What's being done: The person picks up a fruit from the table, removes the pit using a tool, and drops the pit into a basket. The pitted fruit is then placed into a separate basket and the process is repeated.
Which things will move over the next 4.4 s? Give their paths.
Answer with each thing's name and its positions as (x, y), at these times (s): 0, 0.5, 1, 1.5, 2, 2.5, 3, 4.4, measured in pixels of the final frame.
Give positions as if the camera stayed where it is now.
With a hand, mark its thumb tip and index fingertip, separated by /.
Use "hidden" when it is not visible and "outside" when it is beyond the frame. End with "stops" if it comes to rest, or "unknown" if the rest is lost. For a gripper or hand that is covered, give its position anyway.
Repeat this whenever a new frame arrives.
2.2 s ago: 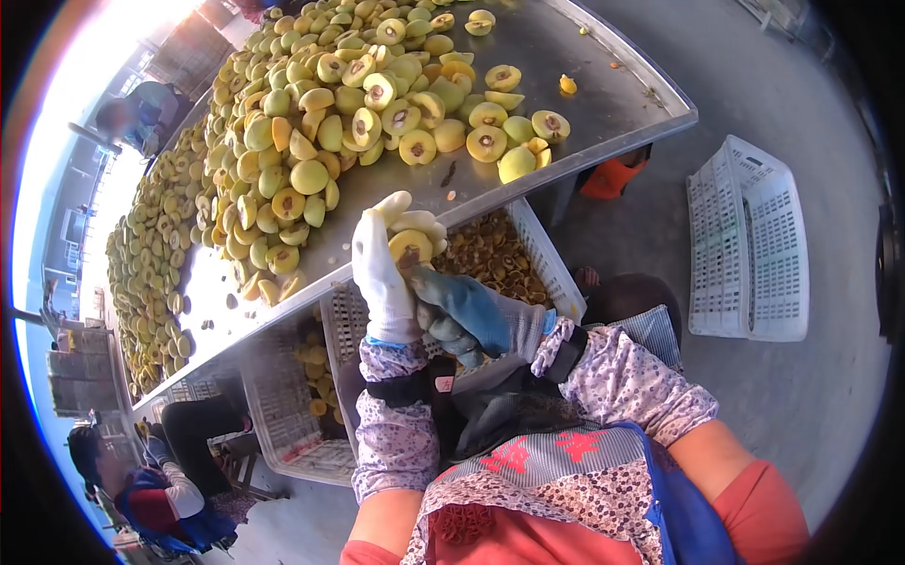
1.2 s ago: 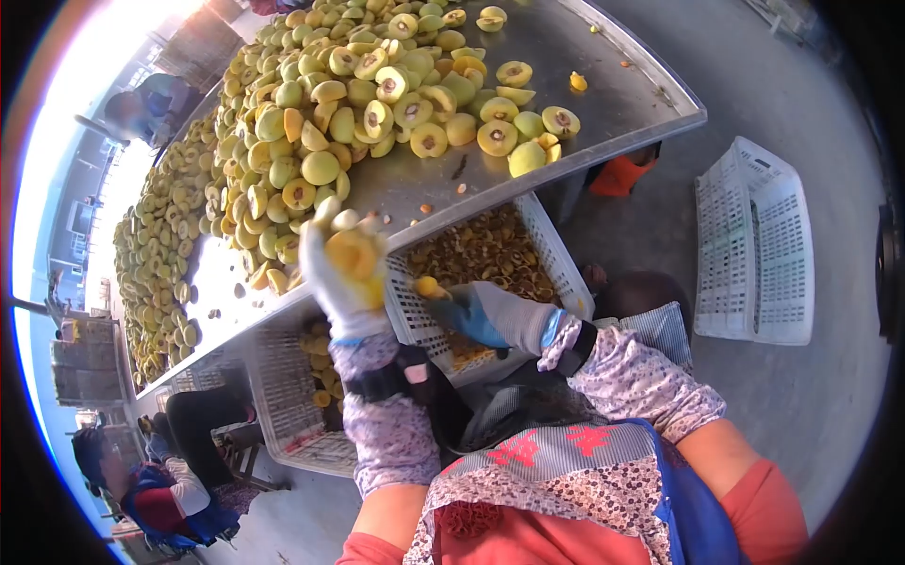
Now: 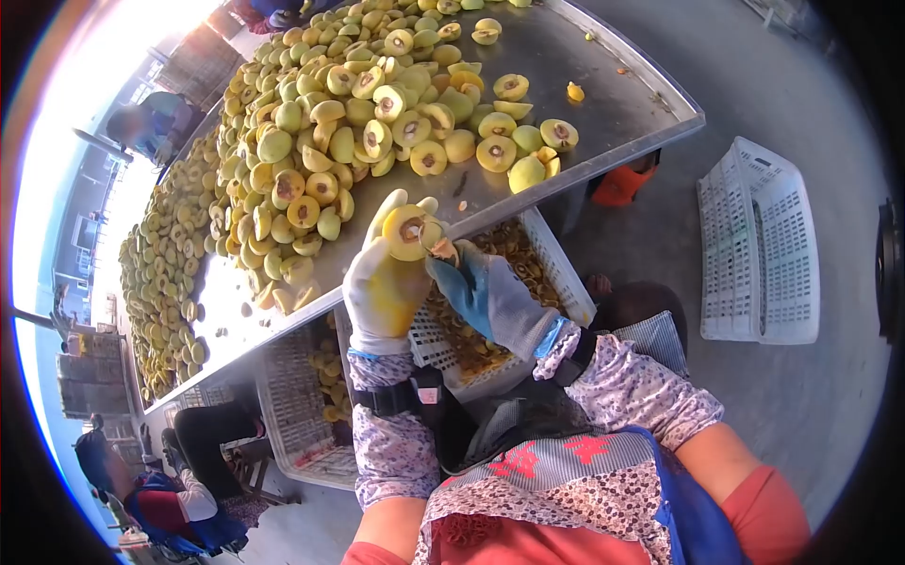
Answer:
metal pitting tool: (441, 247) (441, 251) (439, 265) (419, 287) (444, 312) (465, 294) (434, 257) (433, 283)
yellow-green peach half: (409, 232) (416, 250) (424, 249) (420, 271) (347, 281) hidden hidden hidden
yellow-green peach half: (287, 186) (287, 186) (287, 186) (287, 186) (287, 186) (366, 244) (383, 239) (425, 266)
left hand: (424, 242)/(411, 205) (380, 232)/(403, 209) (391, 230)/(411, 218) (394, 226)/(431, 245) (311, 248)/(328, 247) (353, 236)/(337, 237) (366, 214)/(369, 205) (394, 227)/(421, 239)
right hand: (433, 270)/(440, 263) (426, 263)/(432, 275) (423, 277)/(436, 304) (415, 291)/(447, 336) (431, 329)/(457, 337) (477, 301)/(491, 293) (426, 277)/(437, 262) (420, 299)/(431, 317)

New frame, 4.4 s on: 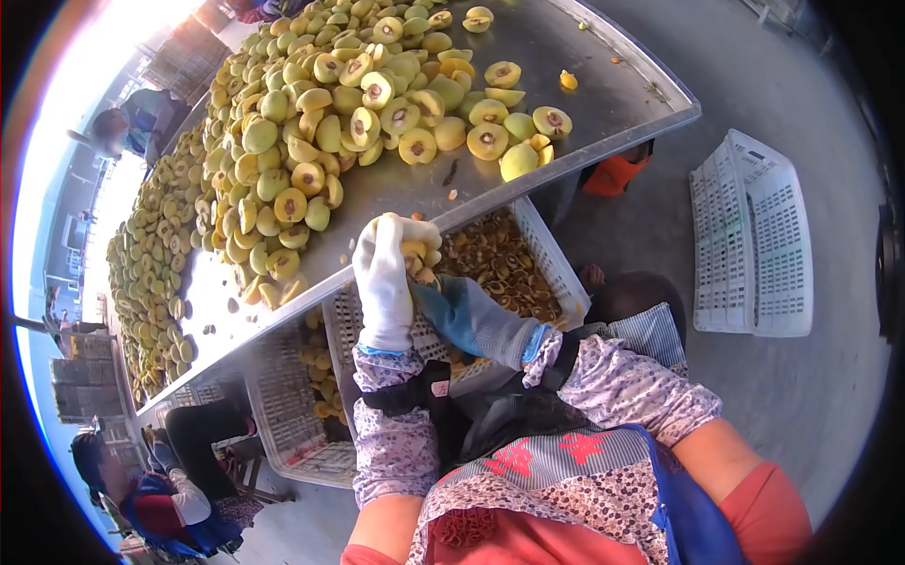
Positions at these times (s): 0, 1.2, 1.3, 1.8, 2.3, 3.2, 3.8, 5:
metal pitting tool: (423, 274) (425, 281) (425, 278) (417, 282) (441, 302) (421, 252) (421, 257) (404, 289)
yellow-green peach half: (414, 257) (420, 265) (418, 262) (420, 273) (330, 283) hidden hidden hidden
yellow-green peach half: (290, 205) (290, 205) (290, 205) (290, 205) (290, 205) (339, 208) (390, 242) (409, 275)
left hand: (382, 216)/(411, 228) (392, 223)/(423, 236) (387, 222)/(415, 235) (395, 226)/(429, 247) (291, 250)/(310, 253) (338, 207)/(328, 187) (343, 218)/(382, 202) (386, 229)/(411, 254)
right hand: (410, 291)/(421, 310) (409, 296)/(414, 309) (409, 289)/(415, 304) (417, 288)/(439, 340) (439, 321)/(449, 321) (415, 276)/(425, 266) (415, 276)/(423, 267) (410, 302)/(445, 342)

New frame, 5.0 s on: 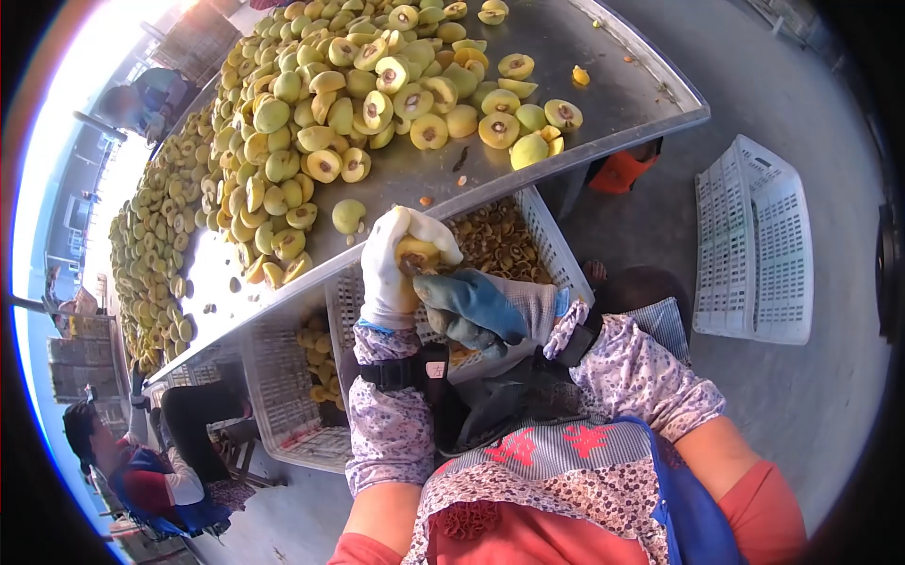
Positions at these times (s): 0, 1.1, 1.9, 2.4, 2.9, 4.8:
metal pitting tool: (412, 268) (428, 268) (433, 250) (428, 257) (431, 265) (435, 222)
yellow-green peach half: (417, 256) (434, 256) (384, 247) (414, 244) (419, 259) hidden
yellow-green peach half: (348, 216) (348, 216) (348, 216) (348, 216) (348, 216) (396, 206)
left hand: (397, 208)/(420, 234) (412, 212)/(443, 239) (381, 231)/(379, 200) (403, 231)/(420, 207) (418, 258)/(423, 231) (403, 203)/(387, 171)
right hand: (417, 281)/(450, 323) (425, 286)/(446, 328) (418, 280)/(422, 260) (422, 282)/(420, 253) (414, 298)/(405, 271) (447, 237)/(437, 217)

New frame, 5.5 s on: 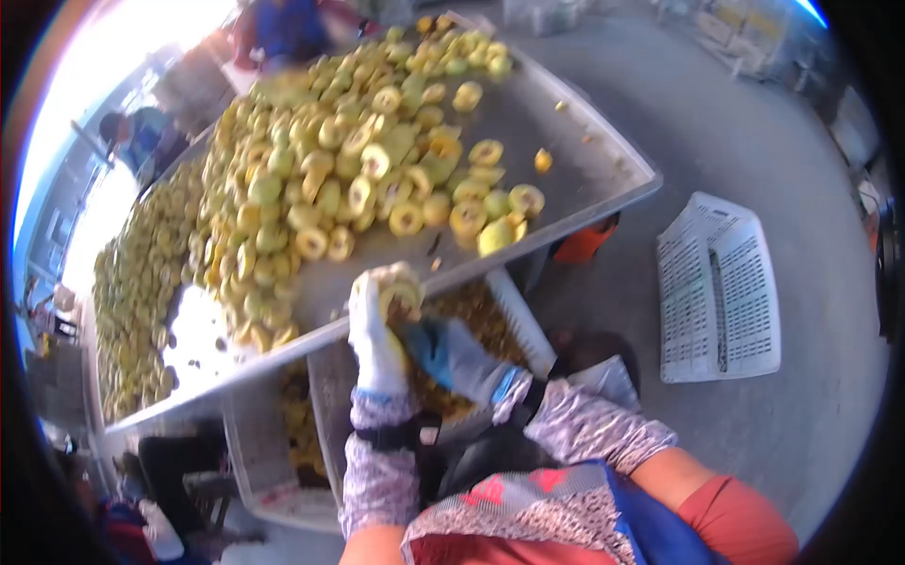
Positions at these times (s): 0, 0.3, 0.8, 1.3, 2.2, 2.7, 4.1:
metal pitting tool: (399, 314) (398, 324) (394, 337) (420, 334) (424, 314) (419, 294) (400, 337)
yellow-green peach half: (400, 299) (402, 310) (402, 329) (244, 364) hidden hidden hidden
yellow-green peach half: hidden hidden hidden hidden (359, 269) (414, 287) (393, 322)
left hand: (372, 278)/(393, 282) (364, 276)/(397, 295) (358, 283)/(385, 315) (247, 350)/(239, 344) (351, 276)/(349, 246) (403, 296)/(410, 274) (362, 292)/(400, 294)
right hand: (402, 334)/(407, 334) (395, 347)/(391, 345) (396, 364)/(400, 395) (424, 349)/(437, 341) (426, 332)/(434, 320) (410, 314)/(406, 331) (397, 356)/(405, 353)

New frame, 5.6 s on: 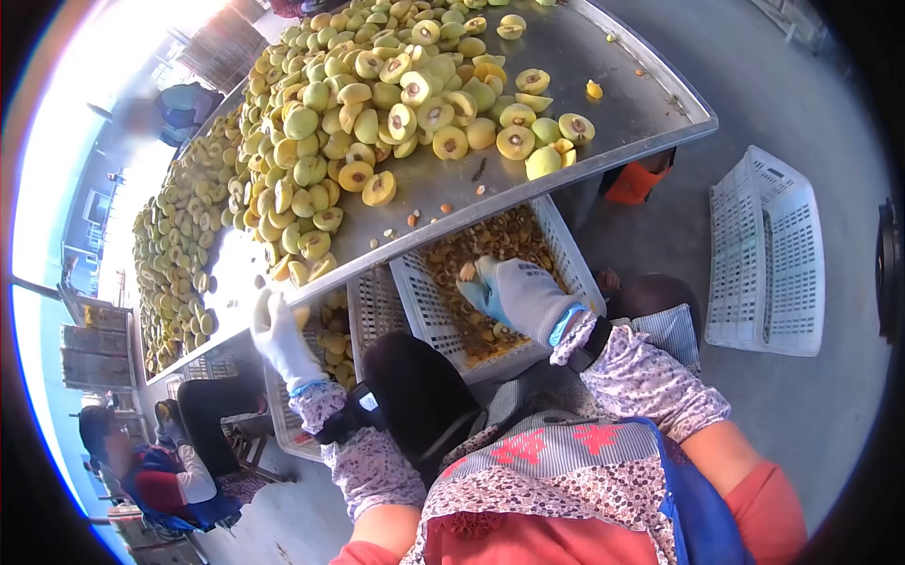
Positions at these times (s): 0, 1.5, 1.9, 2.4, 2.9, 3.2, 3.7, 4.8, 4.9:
metal pitting tool: (467, 273) (440, 241) (440, 252) (431, 255) (440, 262) (432, 264) (457, 271) (454, 229) (454, 230)
yellow-green peach half: (378, 188) (430, 229) (432, 235) (437, 243) (447, 250) (436, 250) (328, 295) hidden hidden
yellow-green peach half: (355, 177) (355, 177) (355, 177) (355, 177) (355, 177) (355, 177) (355, 177) (418, 224) (415, 222)
left hand: (274, 294)/(273, 287) (394, 209)/(419, 198) (401, 207)/(433, 209) (417, 209)/(451, 227) (431, 213)/(455, 232) (399, 210)/(433, 225) (301, 272)/(316, 270) (390, 200)/(399, 192) (400, 205)/(397, 198)
right hand: (467, 287)/(485, 279) (434, 259)/(449, 254) (429, 265)/(444, 271) (435, 261)/(446, 316) (435, 272)/(458, 315) (426, 290)/(440, 314) (452, 286)/(468, 276) (449, 246)/(459, 240) (447, 251)/(455, 243)

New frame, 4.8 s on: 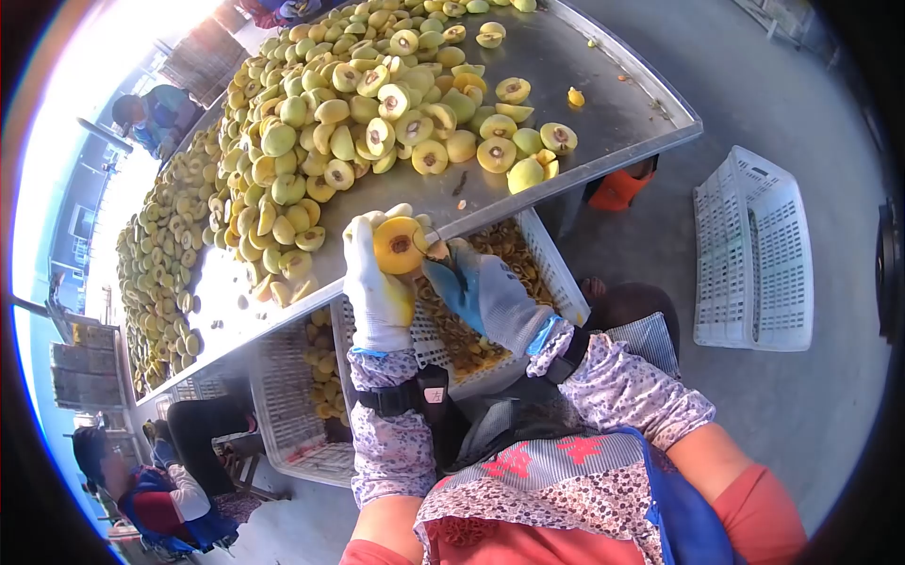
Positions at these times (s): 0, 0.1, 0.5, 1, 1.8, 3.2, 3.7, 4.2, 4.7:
metal pitting tool: (436, 249) (436, 249) (428, 265) (423, 274) (443, 300) (426, 258) (429, 272) (407, 283) (414, 308)
yellow-green peach half: (399, 244) (395, 243) (413, 253) (418, 253) hidden hidden hidden hidden hidden
yellow-green peach half: hidden hidden hidden hidden hidden (404, 246) (421, 256) (406, 268) (410, 291)
left hand: (369, 221)/(378, 212) (380, 227)/(377, 218) (378, 226)/(394, 222) (388, 223)/(405, 228) (299, 254)/(289, 246) (359, 220)/(395, 211) (396, 216)/(424, 228) (379, 231)/(423, 251) (370, 248)/(393, 274)
right hand: (432, 266)/(441, 258) (429, 271)/(437, 262) (416, 280)/(429, 283) (419, 286)/(426, 321) (449, 314)/(459, 304) (420, 278)/(432, 273) (420, 287)/(430, 295) (413, 288)/(437, 337) (406, 338)/(424, 349)

